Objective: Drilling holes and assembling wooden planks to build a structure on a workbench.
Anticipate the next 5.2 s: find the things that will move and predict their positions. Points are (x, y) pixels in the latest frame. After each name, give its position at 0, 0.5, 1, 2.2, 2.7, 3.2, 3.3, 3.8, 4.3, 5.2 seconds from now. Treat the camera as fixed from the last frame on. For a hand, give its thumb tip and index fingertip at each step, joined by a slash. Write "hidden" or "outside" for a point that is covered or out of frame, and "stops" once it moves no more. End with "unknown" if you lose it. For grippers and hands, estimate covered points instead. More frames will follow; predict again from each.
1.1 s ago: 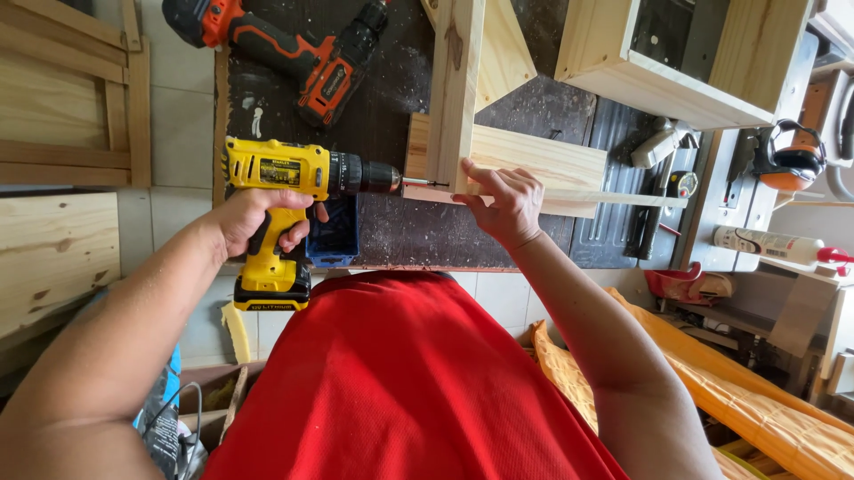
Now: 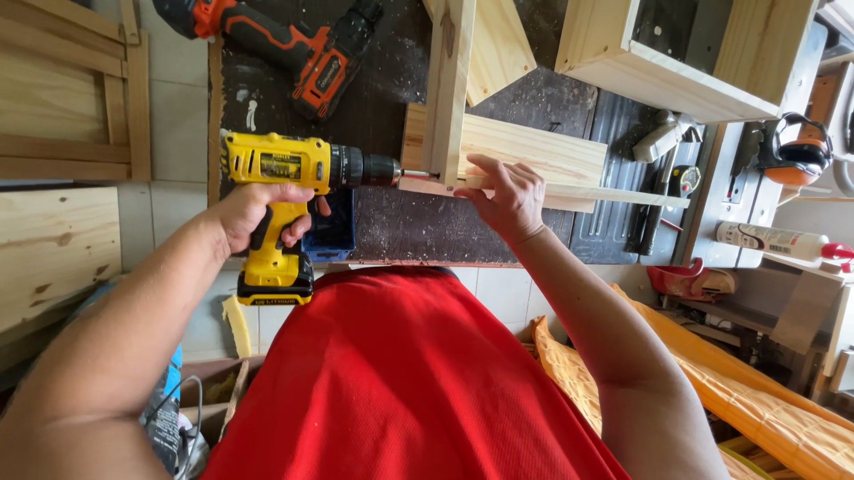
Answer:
yellow cordless drill: (283, 195) (286, 190) (293, 190) (291, 184) (278, 176) (271, 174) (268, 177) (268, 188) (269, 191) (280, 205)
thin pine plank: (571, 192) (573, 187) (577, 192) (581, 195) (578, 192) (578, 189) (579, 183) (578, 177) stops
pine plank with dark knot: (450, 87) (450, 87) (450, 87) (469, 86) (451, 82) (443, 82) stops
left hand: (310, 193)/(326, 188) (312, 193)/(327, 189) (317, 191)/(330, 196) (328, 196)/(323, 202) (317, 192)/(314, 196) (309, 190)/(309, 195) (307, 191)/(306, 196) (303, 196)/(311, 197) (302, 197)/(312, 195) (313, 204)/(318, 214)
right hand: (456, 191)/(472, 157) (468, 188)/(493, 188) (473, 185)/(493, 193) (478, 185)/(492, 195) (473, 185)/(488, 189) (468, 181)/(480, 184) (470, 177)/(478, 183) (470, 177)/(478, 178) (467, 180)/(477, 177) (461, 181)/(474, 175)

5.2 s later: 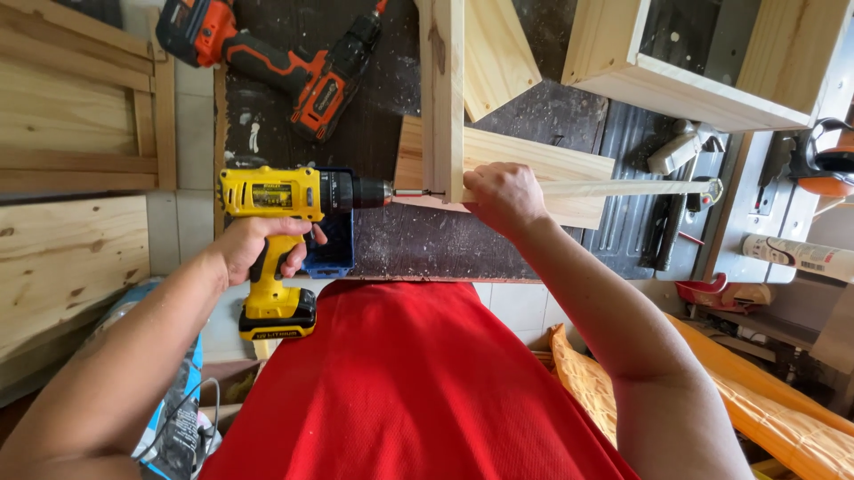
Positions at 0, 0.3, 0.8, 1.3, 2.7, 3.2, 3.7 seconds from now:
yellow cordless drill: (278, 223) (281, 215) (280, 218) (281, 215) (298, 211) (307, 214) (309, 232)
pine plank with dark knot: (443, 99) (448, 92) (448, 95) (450, 90) (460, 98) (460, 97) (466, 76)
left hand: (310, 221)/(316, 230) (311, 220)/(317, 234) (313, 219)/(317, 235) (314, 220)/(322, 228) (331, 216)/(333, 230) (339, 220)/(340, 234) (339, 239)/(345, 241)
right hand: (465, 194)/(478, 188) (466, 193)/(480, 189) (466, 189)/(480, 193) (479, 203)/(498, 180) (499, 189)/(503, 198) (496, 188)/(502, 196) (475, 200)/(496, 181)

